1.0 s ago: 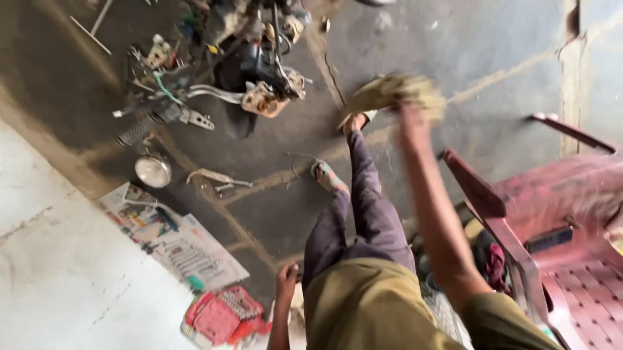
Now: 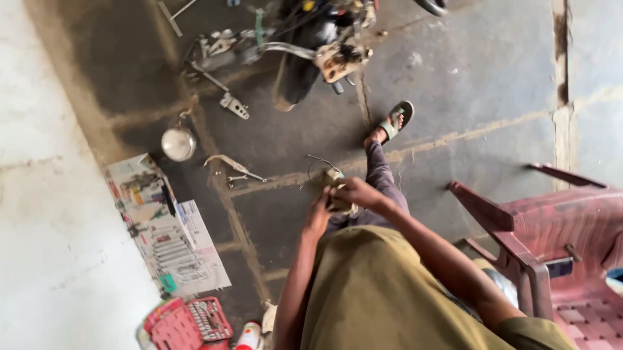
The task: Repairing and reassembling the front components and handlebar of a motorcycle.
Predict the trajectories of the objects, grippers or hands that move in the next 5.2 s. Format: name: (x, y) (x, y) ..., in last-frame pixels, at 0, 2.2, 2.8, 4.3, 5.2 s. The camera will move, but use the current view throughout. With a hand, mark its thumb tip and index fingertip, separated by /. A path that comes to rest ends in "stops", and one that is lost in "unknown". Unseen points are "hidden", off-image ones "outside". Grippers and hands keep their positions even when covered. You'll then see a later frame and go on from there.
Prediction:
olive cloth rag: (338, 192) (242, 211) (220, 174) (378, 48) (433, 8)
perforated metal headlight bracket: (234, 105) (207, 137) (219, 189) (442, 1) outside
left hand: (326, 189)/(334, 186) (232, 214)/(243, 212) (229, 177)/(231, 167) (390, 49)/(387, 54) (433, 19)/(435, 8)
right hand: (333, 192)/(333, 192) (216, 128)/(208, 121) (224, 175)/(222, 157) outside outside

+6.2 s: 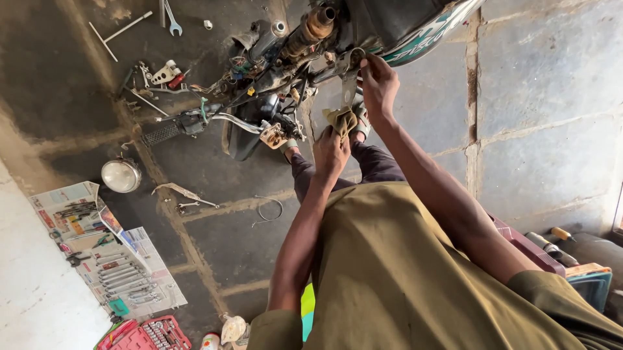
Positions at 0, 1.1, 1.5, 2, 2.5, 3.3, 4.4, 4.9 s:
olive cloth rag: (341, 122) (325, 170) (333, 154) (349, 171) (357, 170) (372, 182) (367, 193) (370, 158)
perforated metal headlight bracket: (350, 86) (330, 120) (367, 132) (366, 148) (366, 154) (366, 165) (373, 171) (363, 161)
left hand: (346, 133)/(343, 123) (316, 172)/(312, 171) (341, 161)/(329, 145) (372, 139)/(355, 137) (374, 138)/(354, 150) (382, 149)/(367, 162) (374, 178)/(359, 169) (376, 146)/(369, 155)
right hand: (364, 59)/(365, 52) (335, 129)/(335, 109) (366, 157)/(373, 132) (374, 165)/(375, 144) (370, 139)/(362, 149) (357, 143)/(350, 146) (376, 155)/(368, 160) (344, 144)/(338, 149)

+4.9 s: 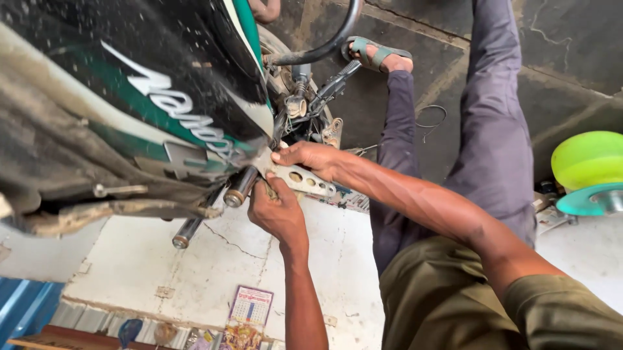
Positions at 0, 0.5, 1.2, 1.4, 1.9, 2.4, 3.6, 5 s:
olive cloth rag: (272, 192) (270, 184) (291, 148) (290, 146) (275, 141) (277, 140) (312, 194) (371, 231)
perforated metal headlight bracket: (292, 176) (288, 169) (321, 149) (320, 147) (294, 131) (295, 131) (257, 92) (257, 92)
left hand: (270, 172)/(276, 182) (265, 167)/(271, 180) (283, 124)/(284, 126) (282, 125)/(283, 130) (268, 120)/(275, 136) (274, 120)/(277, 131) (286, 183)/(300, 183) (337, 238)/(345, 233)
right hand: (274, 156)/(274, 164) (272, 155)/(269, 162) (298, 118)/(290, 124) (323, 111)/(312, 119) (335, 154)/(344, 148) (340, 160)/(341, 131) (317, 102)/(305, 38) (378, 224)/(382, 221)

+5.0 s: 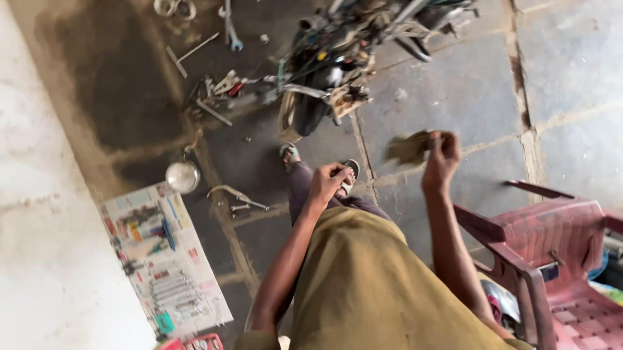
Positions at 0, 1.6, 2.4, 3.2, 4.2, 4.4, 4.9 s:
olive cloth rag: (411, 148) (228, 241) hidden (224, 106) (231, 88) (238, 85) (234, 93)
perforated metal headlight bracket: (226, 84) (226, 84) (242, 91) (175, 75) (202, 69) (232, 74) (203, 102)
left hand: (349, 168)/(351, 172) (217, 238)/(229, 237) unknown
right hand: (433, 133)/(432, 136) (271, 111)/(274, 106) (274, 104)/(274, 97) (237, 112)/(236, 112) (238, 104)/(245, 99) (228, 104)/(262, 90) (228, 116)/(235, 104)

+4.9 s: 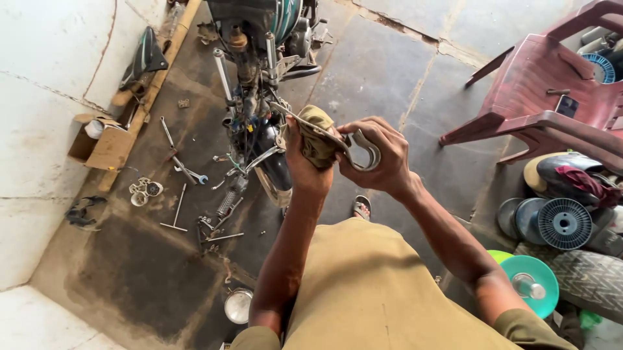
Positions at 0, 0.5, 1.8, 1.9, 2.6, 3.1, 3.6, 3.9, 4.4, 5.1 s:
olive cloth rag: (317, 136) (317, 138) (313, 166) (322, 176) (335, 170) (351, 167) (358, 167) (353, 170) (347, 172) (330, 137)
perforated metal headlight bracket: (333, 139) (329, 144) (340, 155) (341, 144) (365, 175) (379, 176) (382, 179) (376, 184) (369, 183) (370, 153)
left hand: (286, 122)/(316, 122) (287, 121)/(320, 126) (313, 155)/(320, 150) (311, 162)/(319, 158) (366, 186)/(358, 175) (380, 177)/(364, 166) (388, 178)/(374, 172) (383, 179)/(371, 176) (374, 175)/(358, 175) (364, 159)/(351, 139)
right hand: (340, 151)/(346, 126) (343, 155)/(348, 135) (342, 117)/(346, 122) (356, 112)/(359, 120) (379, 174)/(382, 177) (397, 171)/(397, 177) (399, 176)/(399, 179) (390, 182)/(392, 185) (382, 178)/(383, 181) (392, 172)/(384, 146)

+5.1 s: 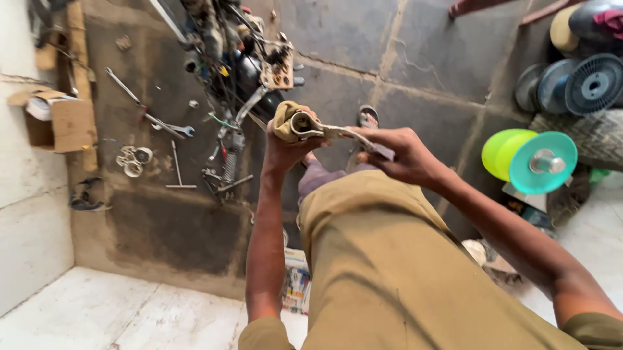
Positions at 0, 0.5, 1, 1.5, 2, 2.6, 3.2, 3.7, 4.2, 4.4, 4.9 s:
olive cloth rag: (286, 119) (234, 121) (142, 98) (171, 113) (252, 50) (247, 28) outside (255, 30) (285, 15) (232, 4) (263, 26)
perforated metal headlight bracket: (336, 131) (287, 165) (224, 155) (282, 184) (341, 161) outside outside outside outside (306, 14) outside
left hand: (328, 141)/(312, 117) (281, 170)/(274, 125) (220, 172)/(198, 115) (268, 209)/(260, 137) (295, 183)/(311, 119) (255, 3)/outside (322, 17)/outside (219, 15)/outside outside outside (261, 1)/outside
right hand: (359, 161)/(349, 131) (336, 216)/(311, 184) (269, 217)/(255, 179) (351, 245)/(334, 196) (391, 217)/(373, 167) (326, 42)/outside outside outside (316, 28)/(328, 3) (321, 30)/(336, 3) (293, 29)/outside

